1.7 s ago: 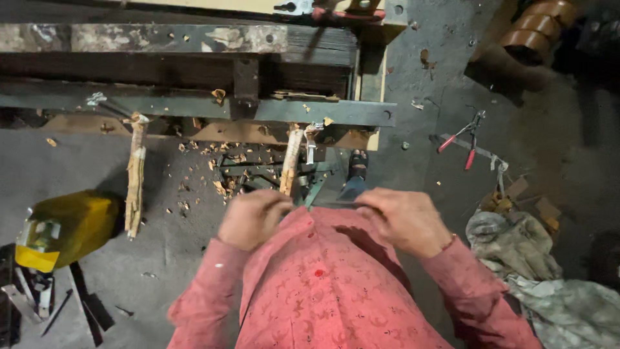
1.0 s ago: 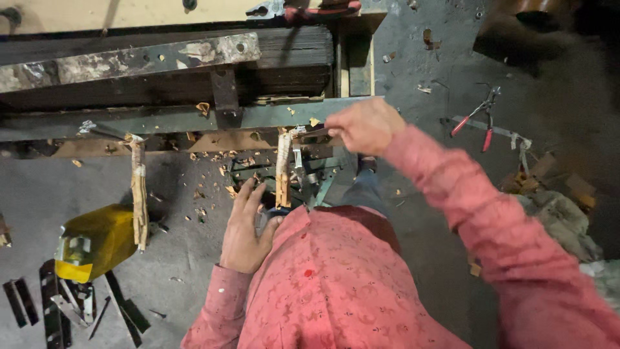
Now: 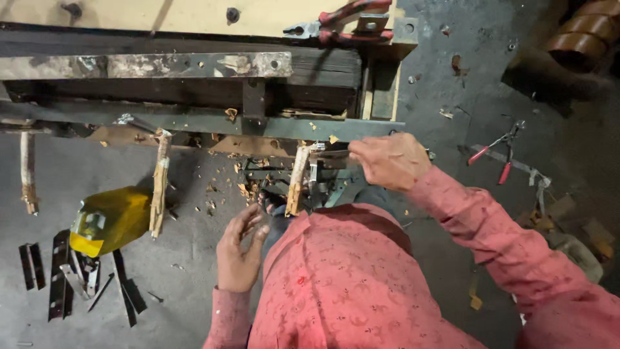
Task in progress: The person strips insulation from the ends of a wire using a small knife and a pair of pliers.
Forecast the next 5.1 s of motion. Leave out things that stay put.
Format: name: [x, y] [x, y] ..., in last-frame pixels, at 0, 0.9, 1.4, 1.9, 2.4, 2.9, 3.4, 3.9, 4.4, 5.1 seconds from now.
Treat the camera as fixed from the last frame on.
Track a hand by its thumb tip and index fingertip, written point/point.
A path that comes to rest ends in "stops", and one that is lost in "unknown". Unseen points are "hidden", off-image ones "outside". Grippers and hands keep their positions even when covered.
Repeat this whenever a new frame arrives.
small knife with dark handle: [343, 154] [353, 185] [368, 204] [382, 177] [349, 121] [378, 97] [384, 110] [375, 120] [361, 122] [431, 129]
left hand: [263, 228]/[254, 206] [263, 229]/[260, 213] [299, 194]/[302, 186] [320, 176]/[318, 154] [297, 222]/[296, 213] [271, 244]/[271, 237] [275, 250]/[275, 243] [276, 252]/[276, 247] [277, 245]/[275, 240] [358, 141]/[355, 127]
right hand: [356, 158]/[356, 155] [365, 193]/[374, 189] [371, 207]/[380, 203] [389, 186]/[390, 180] [357, 114]/[352, 111] [388, 86]/[382, 92] [393, 101]/[390, 108] [383, 102]/[381, 109] [372, 101]/[370, 107] [429, 146]/[431, 142]

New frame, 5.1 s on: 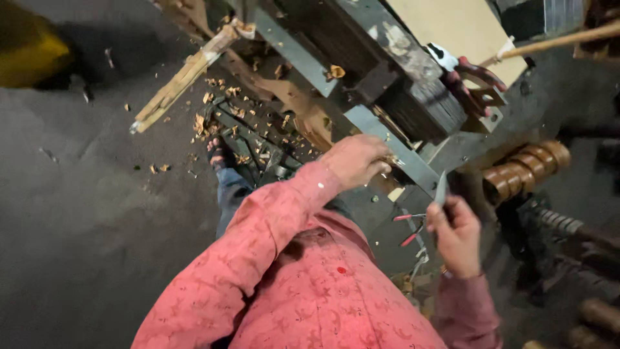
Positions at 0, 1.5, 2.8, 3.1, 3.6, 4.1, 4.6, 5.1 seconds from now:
small knife with dark handle: [441, 196] [425, 225] [403, 142] [415, 155] [408, 157] [415, 177] [436, 190] [421, 234]
left hand: [388, 168]/[391, 154] [388, 158]/[385, 151] [249, 183]/[253, 178] [230, 195]/[233, 190] [227, 200]/[229, 195] [225, 201]/[227, 196] [307, 181]/[309, 173] [396, 155]/[395, 147]
right hand: [431, 207]/[433, 204] [417, 233]/[420, 230] [426, 140]/[410, 141] [434, 151]/[418, 152] [435, 158]/[416, 158] [445, 169]/[423, 171] [461, 189]/[445, 178] [403, 244]/[404, 239]

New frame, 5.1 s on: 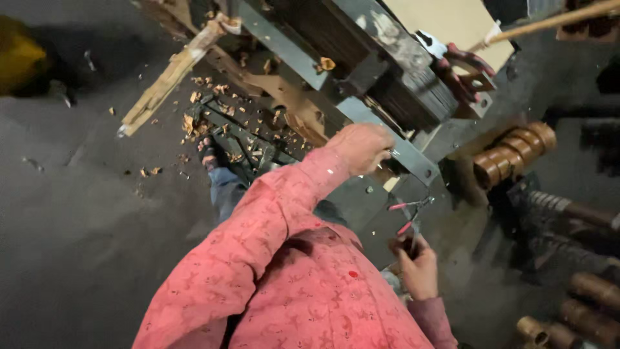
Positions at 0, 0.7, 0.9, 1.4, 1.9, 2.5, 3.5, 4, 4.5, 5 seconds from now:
small knife with dark handle: [415, 235] [394, 246] [393, 246] [411, 250] [401, 249] [400, 246] [375, 171] [370, 180] [388, 188] [391, 198]
left hand: [388, 158]/[387, 150] [379, 157]/[372, 156] [381, 156]/[377, 157] [373, 177]/[373, 174] [371, 153]/[367, 153] [382, 181]/[376, 178] [297, 190]/[298, 180] [269, 189]/[270, 181] [267, 187]/[268, 178] [246, 193]/[246, 183]
right hand: [397, 246]/[398, 241] [383, 249]/[386, 246] [378, 244]/[385, 248] [393, 246]/[399, 254] [384, 247]/[391, 253] [382, 245]/[389, 250] [377, 175]/[379, 177] [370, 182]/[365, 182] [392, 200]/[388, 208] [446, 196]/[442, 205]

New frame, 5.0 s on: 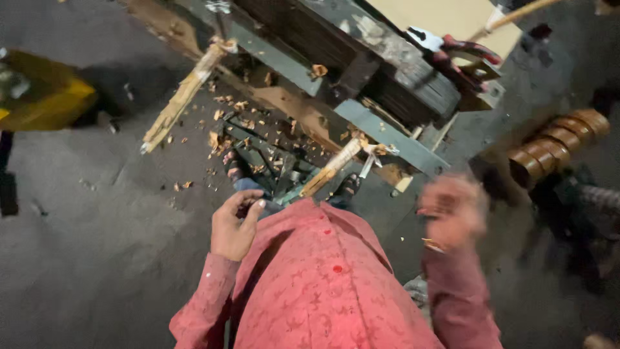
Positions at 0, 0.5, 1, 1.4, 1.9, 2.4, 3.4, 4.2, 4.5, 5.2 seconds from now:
small knife with dark handle: [410, 188] [414, 200] [403, 144] [399, 140] [374, 157] [371, 136] [373, 214] [373, 211] [373, 213] [373, 218]
left hand: [261, 199]/[260, 190] [377, 153]/[377, 138] [364, 144]/[368, 138] [357, 163]/[363, 155] [347, 147]/[349, 137] [345, 139]/[344, 133] [339, 135]/[339, 136] [345, 135]/[338, 133] [330, 140]/[331, 141] [350, 131]/[348, 131]
right hand: [466, 180]/[462, 191] [409, 208]/[403, 212] [380, 151]/[391, 135] [376, 143]/[382, 139] [358, 153]/[351, 150] [348, 147]/[345, 149] [370, 227]/[377, 213] [370, 224]/[374, 209] [368, 227]/[378, 209] [368, 228]/[376, 214]

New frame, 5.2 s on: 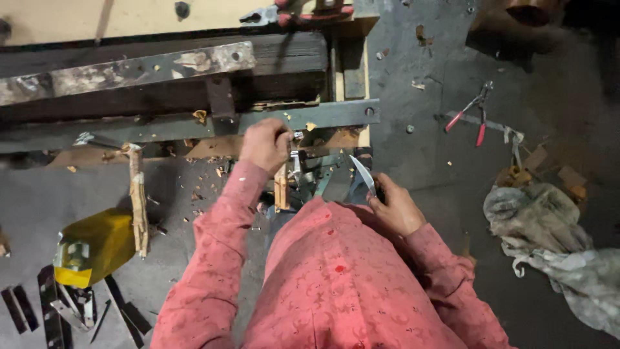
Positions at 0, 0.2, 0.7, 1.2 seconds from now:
left hand: [287, 130]/[287, 131] [288, 139]/[288, 136] [268, 151]/[271, 149] [282, 150]/[287, 142]

